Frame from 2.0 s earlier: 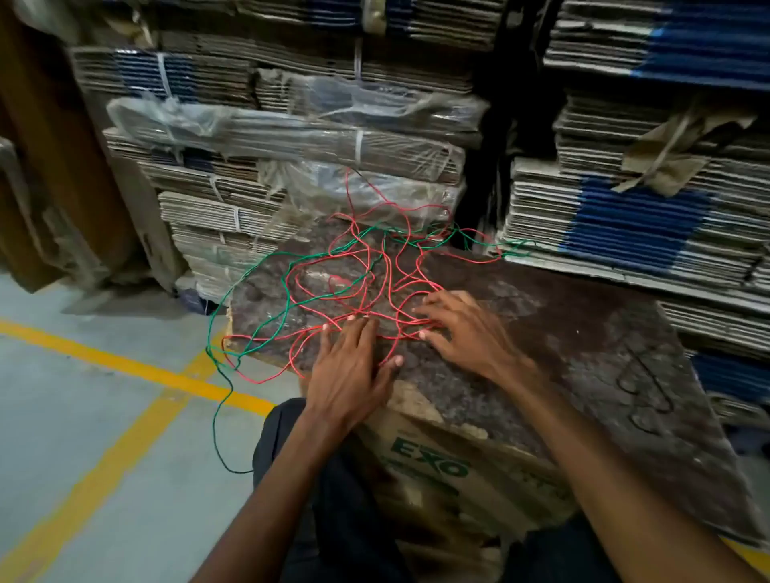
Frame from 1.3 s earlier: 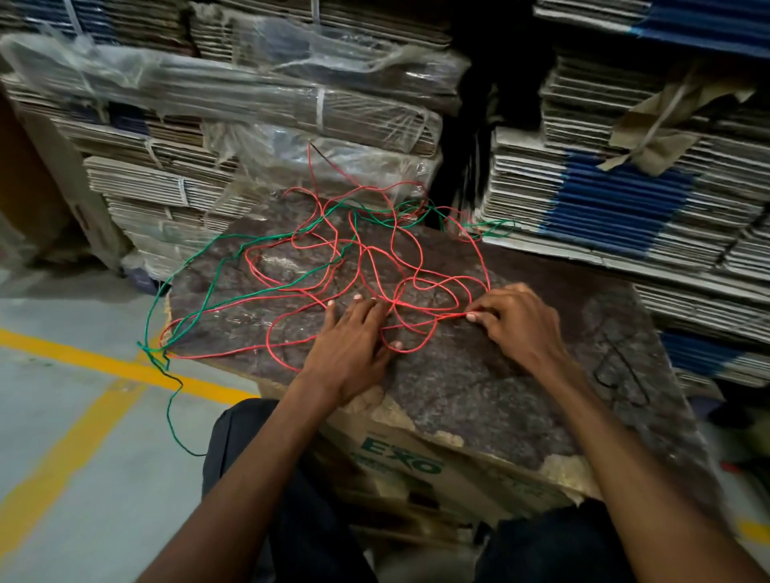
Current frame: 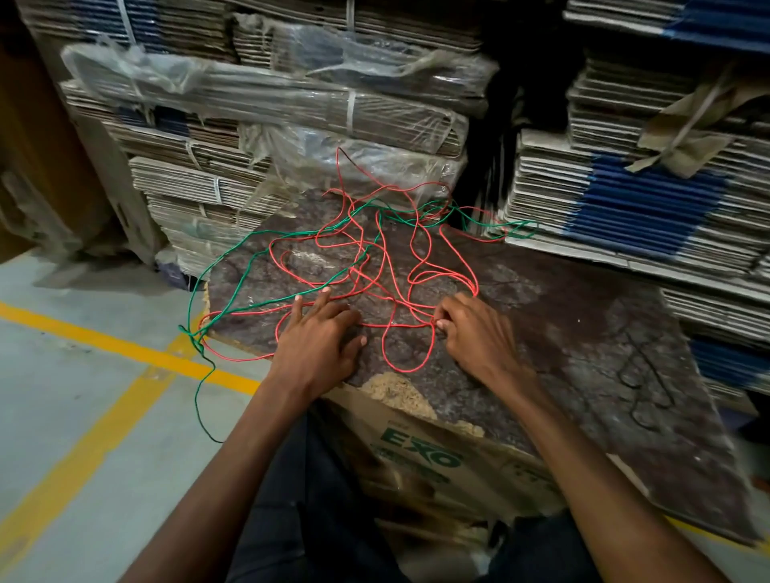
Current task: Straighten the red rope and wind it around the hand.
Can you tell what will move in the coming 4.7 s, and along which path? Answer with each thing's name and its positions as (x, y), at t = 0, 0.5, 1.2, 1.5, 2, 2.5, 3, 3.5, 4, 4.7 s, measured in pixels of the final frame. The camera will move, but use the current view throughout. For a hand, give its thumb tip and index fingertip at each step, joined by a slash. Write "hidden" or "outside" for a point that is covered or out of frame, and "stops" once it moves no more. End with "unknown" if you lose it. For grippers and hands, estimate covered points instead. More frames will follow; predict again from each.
red rope: (385, 282) (385, 282) (378, 296) (414, 284) (422, 275) (434, 273) (444, 268) (435, 275) (433, 272) (418, 274)
left hand: (362, 340)/(361, 320) (370, 347)/(367, 337) (420, 382)/(423, 362) (408, 332)/(403, 303) (401, 330)/(386, 337) (423, 291)/(408, 300) (473, 334)/(462, 315) (440, 323)/(437, 319) (428, 299)/(428, 300) (397, 286)/(397, 288)
right hand: (440, 325)/(440, 321) (422, 315)/(430, 317) (426, 328)/(438, 327) (425, 332)/(436, 330) (502, 279)/(504, 283) (607, 241)/(612, 229) (639, 259)/(638, 242) (504, 310)/(503, 321) (483, 309)/(487, 302) (583, 272)/(594, 268)

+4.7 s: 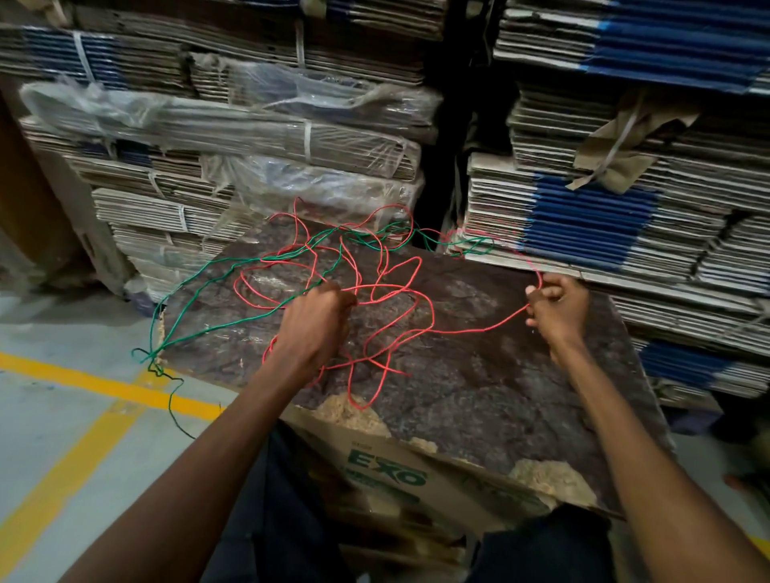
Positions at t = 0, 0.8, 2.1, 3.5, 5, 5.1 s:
red rope: (373, 295) (357, 299) (381, 288) (405, 309) (366, 317) (368, 316)
left hand: (351, 308)/(352, 309) (327, 317)/(327, 314) (303, 319)/(305, 312) (392, 342)/(401, 313) (444, 390)/(450, 384) (444, 392)/(446, 382)
right hand: (530, 286)/(540, 281) (416, 320)/(423, 306) (538, 252)/(542, 264) (589, 262)/(589, 267) (530, 281)/(518, 262) (529, 281)/(515, 260)

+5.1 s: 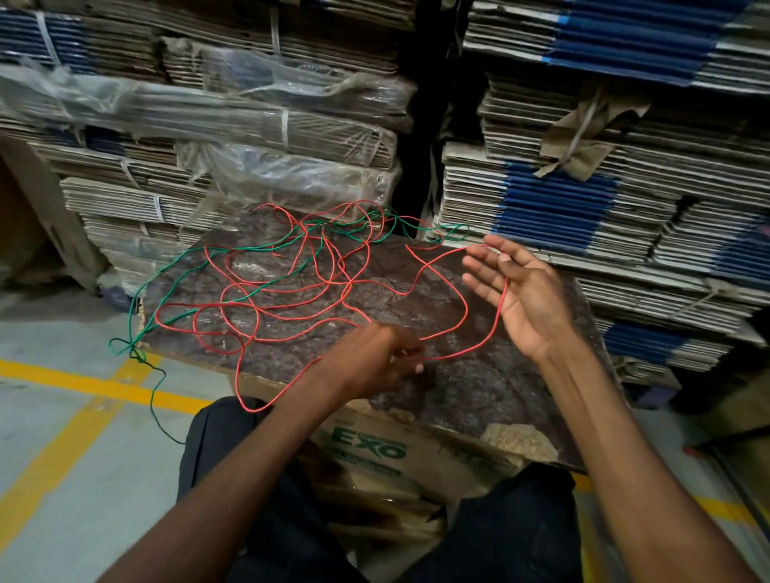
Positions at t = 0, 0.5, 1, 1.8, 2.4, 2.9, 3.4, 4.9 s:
red rope: (346, 295) (343, 289) (380, 238) (379, 272) (385, 266) (393, 280) (390, 282) (403, 277)
left hand: (420, 364)/(422, 356) (397, 304)/(402, 324) (350, 243)/(363, 265) (359, 171)/(367, 189) (366, 241)/(341, 260) (373, 298)/(366, 322) (341, 207)/(347, 234) (389, 270)/(387, 295)
right hand: (496, 258)/(483, 239) (499, 253)/(483, 241) (450, 262)/(443, 283) (467, 287)/(468, 315) (485, 261)/(482, 244) (462, 188)/(473, 199) (434, 250)/(438, 265) (500, 179)/(500, 182)

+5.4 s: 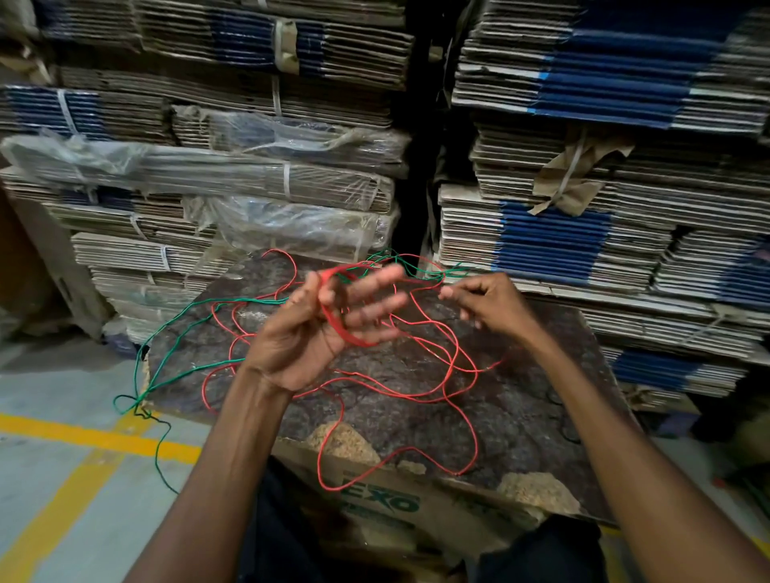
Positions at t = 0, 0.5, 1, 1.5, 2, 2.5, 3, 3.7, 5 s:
red rope: (373, 339) (391, 320) (413, 325) (399, 312) (402, 313) (406, 314) (410, 318) (384, 311) (414, 324)
left hand: (342, 278)/(353, 301) (311, 205)/(320, 216) (388, 281)/(377, 303) (382, 304)/(380, 325) (336, 221)/(344, 230) (376, 227)/(380, 254) (405, 296)/(397, 325) (363, 242)/(375, 272) (417, 310)/(407, 342)
right hand: (443, 289)/(442, 295) (437, 352)/(438, 370) (496, 266)/(496, 277) (454, 246)/(460, 249) (444, 316)/(436, 319) (478, 338)/(472, 343) (479, 242)/(483, 240) (446, 295)/(448, 300) (473, 304)/(468, 305)

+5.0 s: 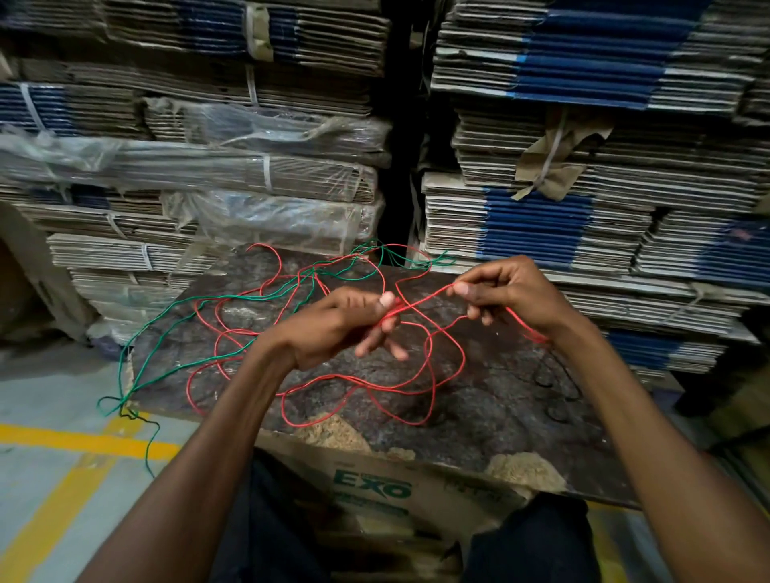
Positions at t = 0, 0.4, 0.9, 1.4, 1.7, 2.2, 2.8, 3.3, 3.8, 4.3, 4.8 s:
red rope: (397, 313) (343, 295) (327, 273) (340, 287) (371, 292) (379, 307) (352, 314) (338, 261) (368, 291) (388, 311) (336, 321)
left hand: (399, 298)/(391, 330) (307, 242)/(303, 248) (291, 229)/(295, 234) (298, 208)/(320, 228) (361, 259)/(358, 284) (367, 291)/(367, 325) (326, 251)/(345, 273) (305, 210)/(322, 229) (368, 258)/(365, 288) (379, 300)/(369, 338) (310, 254)/(335, 275)
right hand: (455, 290)/(451, 291) (502, 248)/(474, 281) (456, 307)/(457, 313) (446, 350)/(446, 357) (478, 298)/(473, 305) (466, 228)/(471, 229) (437, 274)/(449, 281) (417, 350)/(414, 357) (463, 319)/(457, 317) (467, 256)/(469, 246) (445, 290)/(443, 287)

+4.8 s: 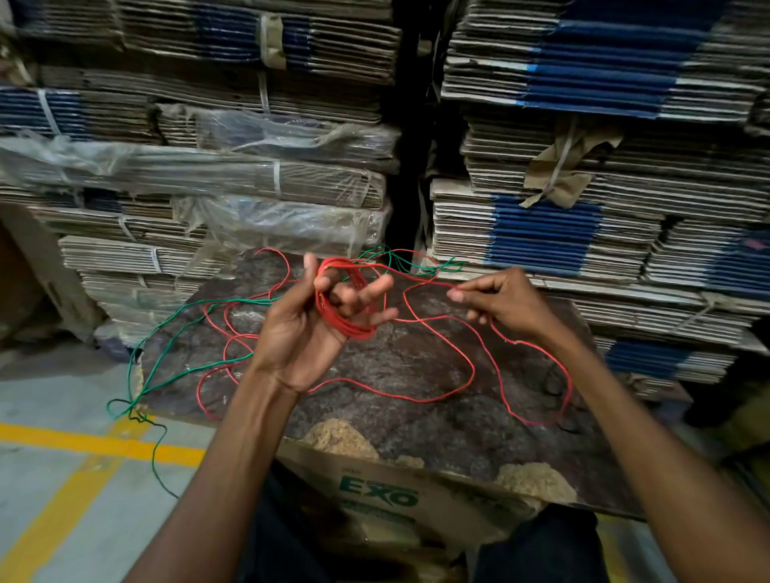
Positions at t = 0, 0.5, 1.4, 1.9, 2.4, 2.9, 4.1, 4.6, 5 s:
red rope: (346, 327) (327, 270) (358, 296) (354, 309) (330, 279) (323, 269) (374, 309) (345, 283) (343, 251)
left hand: (323, 260)/(349, 281) (289, 213)/(308, 233) (386, 309)/(370, 335) (349, 287)/(360, 318) (290, 243)/(303, 248) (293, 222)/(316, 223) (373, 306)/(377, 335) (319, 241)/(333, 246) (313, 208)/(323, 213)
right hand: (455, 297)/(452, 293) (450, 347)/(463, 360) (481, 248)/(487, 265) (461, 267)/(475, 281) (448, 323)/(444, 337) (458, 321)/(467, 344) (460, 259)/(466, 261) (459, 323)/(454, 340) (486, 330)/(481, 348)

